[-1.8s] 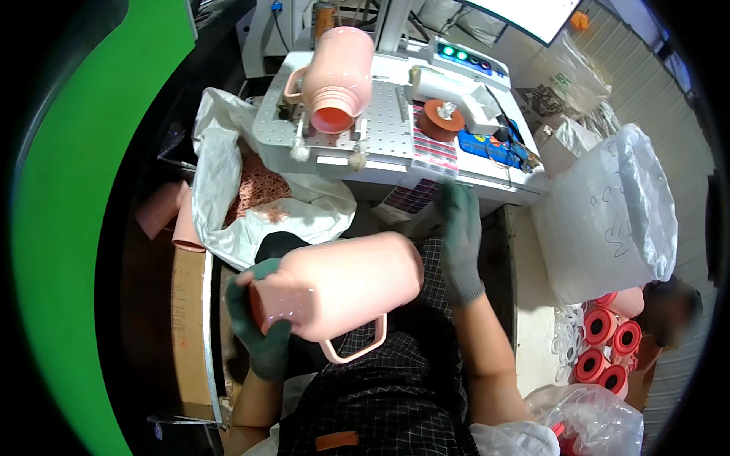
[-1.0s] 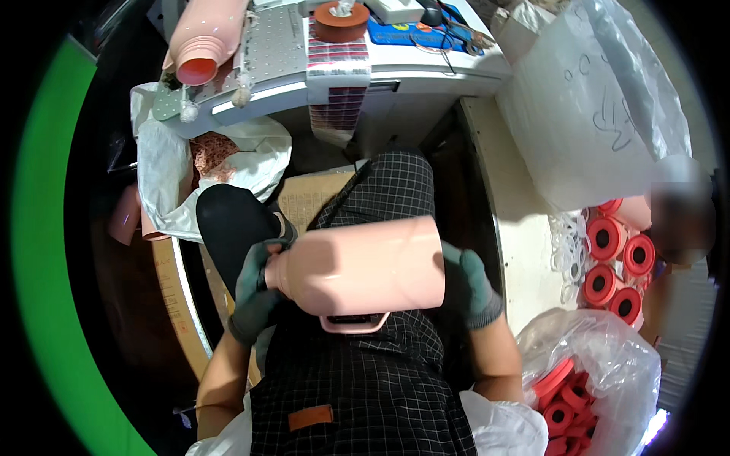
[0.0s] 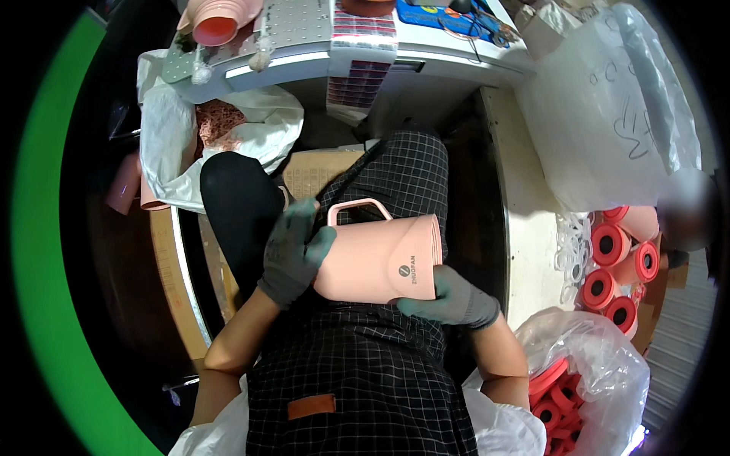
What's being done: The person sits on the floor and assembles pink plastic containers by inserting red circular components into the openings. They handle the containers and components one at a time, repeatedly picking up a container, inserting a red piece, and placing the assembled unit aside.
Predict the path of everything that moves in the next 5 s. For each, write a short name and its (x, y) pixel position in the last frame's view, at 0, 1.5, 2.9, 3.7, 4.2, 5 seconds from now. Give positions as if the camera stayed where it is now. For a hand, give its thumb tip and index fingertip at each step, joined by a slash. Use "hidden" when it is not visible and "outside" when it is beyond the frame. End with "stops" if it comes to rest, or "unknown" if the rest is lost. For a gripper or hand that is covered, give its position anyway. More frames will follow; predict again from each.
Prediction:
pink plastic jug: (374, 260) (335, 243) (348, 263) (347, 264) (348, 266) (352, 271)
red circular base cap: hidden hidden (411, 237) (410, 228) (407, 243) (414, 257)
left hand: (321, 230)/(317, 206) (425, 249)/(438, 231) (323, 250)/(325, 230) (363, 297)/(342, 264) (346, 290)/(335, 258) (329, 300)/(321, 261)
right hand: (401, 308)/(392, 287) (360, 309)/(352, 288) (396, 279)/(412, 229) (404, 232)/(413, 199) (411, 221)/(390, 163) (425, 204)/(414, 161)

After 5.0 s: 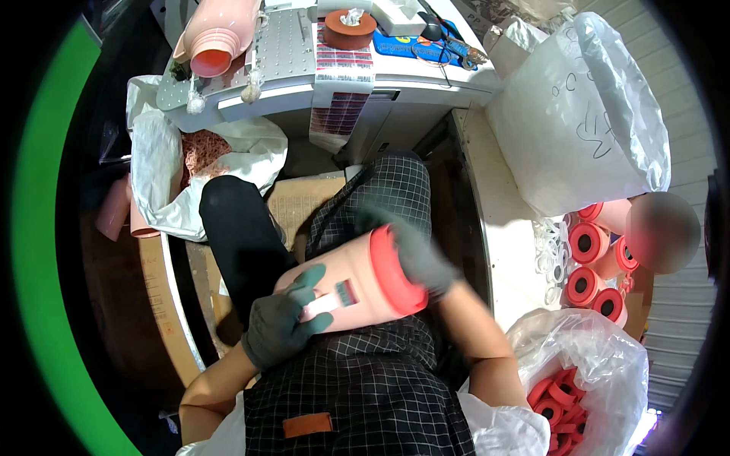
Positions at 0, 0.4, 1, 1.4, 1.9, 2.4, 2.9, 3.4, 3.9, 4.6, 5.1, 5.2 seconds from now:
pink plastic jug: (342, 287) (340, 287) (339, 287) (335, 293) (425, 262) hidden hidden hidden hidden hidden hidden hidden
pink plastic jug: (141, 217) (141, 217) (141, 217) (141, 217) (141, 217) (141, 217) (149, 206) (124, 256) (218, 271) (307, 298) (280, 312) (295, 300)
red circular base cap: (398, 270) (401, 266) (403, 275) (398, 282) (515, 238) hidden hidden hidden hidden hidden hidden hidden
left hand: (323, 316)/(313, 280) (317, 314)/(307, 292) (327, 313)/(319, 286) (329, 324)/(321, 305) (310, 300)/(290, 251) (301, 260)/(290, 232) (156, 227)/(160, 238) (130, 277)/(132, 275) (227, 191)/(238, 167) (302, 160)/(301, 120) (277, 144)/(270, 106) (302, 203)/(288, 172)
right hand: (404, 221)/(391, 183) (445, 223)/(459, 171) (431, 261)/(422, 217) (414, 270)/(406, 231) (501, 259)/(507, 236) (599, 275)/(608, 275) (509, 221)/(536, 200) (377, 216)/(372, 197) (296, 189)/(280, 158) (326, 196)/(332, 203) (325, 235)/(329, 228) (333, 223)/(337, 218)

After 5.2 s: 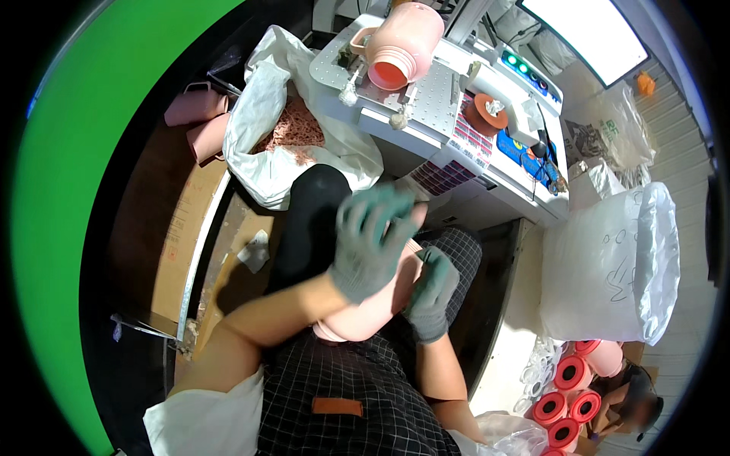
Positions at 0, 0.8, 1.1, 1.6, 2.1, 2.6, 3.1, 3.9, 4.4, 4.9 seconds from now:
pink plastic jug: (371, 302) (352, 305) (408, 263) (408, 286) (401, 285) (389, 282) (425, 281) (438, 290) (452, 284) (437, 283)
white sealing ring: hidden hidden hidden hidden hidden hidden hidden (539, 360) (436, 258) (392, 299)
pink plastic sprue scrap: hidden hidden hidden (409, 288) (436, 256) (459, 226) hidden hidden hidden hidden
left hand: (406, 232)/(418, 205) (425, 222)/(440, 197) (306, 277)/(290, 239) (408, 322)/(424, 250) (420, 347)/(457, 297) (385, 338)/(402, 285) (379, 305)/(393, 245) (401, 298)/(420, 232) (416, 304)/(432, 281) (387, 320)/(392, 294)
right hand: (420, 261)/(418, 258) (420, 264)/(420, 255) (495, 229)/(474, 247) (443, 301)/(446, 284) (425, 332)/(430, 322) (435, 223)/(447, 203) (452, 243)/(452, 243) (535, 354)/(534, 357) (421, 302)/(431, 285) (390, 329)/(411, 303)

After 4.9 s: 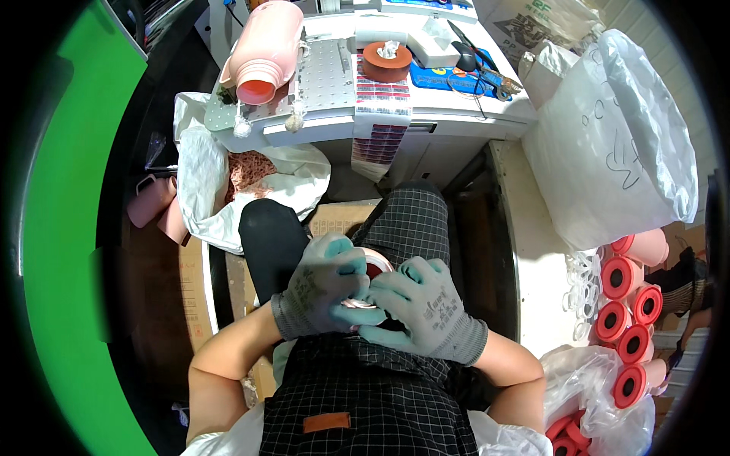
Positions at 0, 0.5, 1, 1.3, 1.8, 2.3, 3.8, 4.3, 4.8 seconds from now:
pink plastic jug: (267, 50) (267, 50) (267, 50) (267, 50) (267, 50) (267, 50) (267, 50) (248, 203) (292, 297)
pink plastic jug: (363, 279) (361, 284) (381, 295) (406, 310) (463, 237) (465, 240) (478, 226) (373, 59) (260, 43)
white sealing ring: (360, 299) (378, 300) (396, 300) hidden hidden hidden hidden hidden hidden
small barcode sticker: hidden hidden hidden hidden hidden (354, 163) (482, 184) (318, 29) hidden
left hand: (369, 320)/(359, 294) (358, 271)/(361, 251) (397, 264)/(403, 240) (422, 352)/(423, 316) (364, 170)/(335, 154) (365, 164)/(348, 135) (291, 161)/(281, 137) (288, 273)/(284, 269) (320, 284)/(303, 265)
right hand: (370, 330)/(378, 297) (355, 308)/(370, 293) (386, 312)/(406, 301) (463, 325)/(461, 306) (471, 305)/(520, 272) (464, 310)/(510, 280) (507, 298)/(529, 259) (392, 139)/(436, 72) (250, 105)/(236, 64)

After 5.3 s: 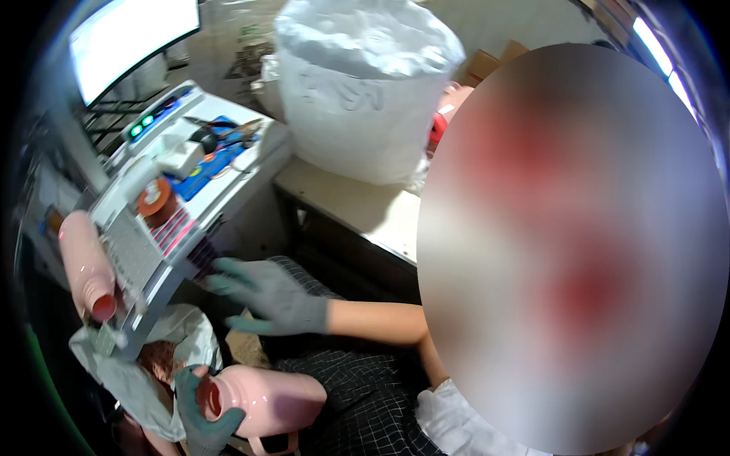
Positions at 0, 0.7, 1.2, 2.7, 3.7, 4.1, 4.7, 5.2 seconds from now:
pink plastic jug: (265, 401) (273, 386) (286, 387) (262, 355) (310, 367) (305, 320) hidden hidden
red circular base cap: hidden (579, 291) (562, 267) (287, 304) (401, 331) (358, 275) hidden hidden
left hand: (233, 415)/(201, 369) (216, 373)/(198, 340) (229, 369)/(216, 342) (226, 388)/(239, 390) (234, 378)/(227, 367) (243, 366)/(228, 349) (279, 353)/(256, 339) (179, 446)/outside
right hand: (236, 323)/(215, 278) (580, 288)/(597, 300) (572, 259)/(577, 249) (308, 324)/(295, 289) (350, 227)/(294, 232) (365, 291)/(361, 254) (485, 149)/(490, 141) (357, 234)/(356, 218)

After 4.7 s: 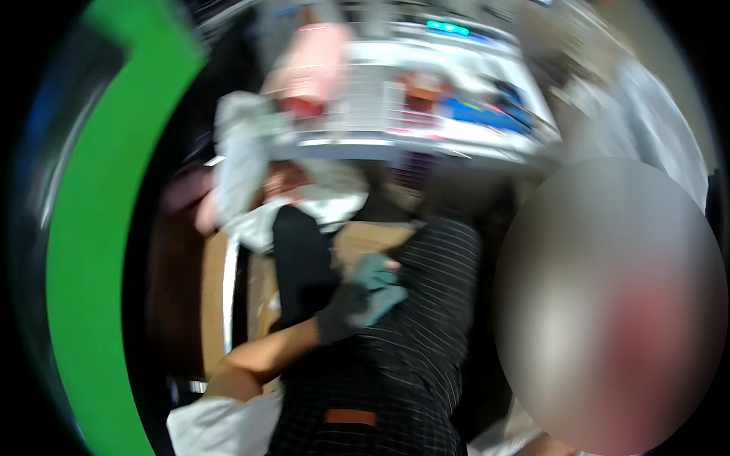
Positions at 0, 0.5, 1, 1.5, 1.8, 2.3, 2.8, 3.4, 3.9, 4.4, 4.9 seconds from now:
pink plastic jug: (208, 212) (208, 212) (204, 240) (318, 268) (367, 304) (349, 291) (324, 303) (399, 297) (401, 298) (392, 286) (364, 277)
white sealing ring: hidden hidden hidden hidden hidden hidden hidden hidden (581, 325) (555, 270) (374, 287)
pink plastic sprue scrap: hidden hidden hidden hidden (387, 327) (409, 293) (433, 254) hidden hidden hidden hidden
left hand: (387, 293)/(385, 265) (209, 240)/(201, 254) (216, 243)/(219, 245) (278, 303)/(270, 282) (384, 349)/(387, 285) (419, 350)/(438, 304) (369, 353)/(373, 308) (373, 303)/(386, 255) (376, 303)/(383, 253) (399, 306)/(387, 235) (376, 323)/(365, 296)
right hand: (638, 327)/(645, 325) (523, 282)/(534, 271) (415, 260)/(413, 251) (373, 280)/(381, 227) (385, 352)/(409, 285) (408, 347)/(417, 336) (418, 251)/(428, 226) (533, 316)/(536, 313) (577, 316)/(579, 324) (543, 284)/(543, 281) (366, 327)/(375, 293)

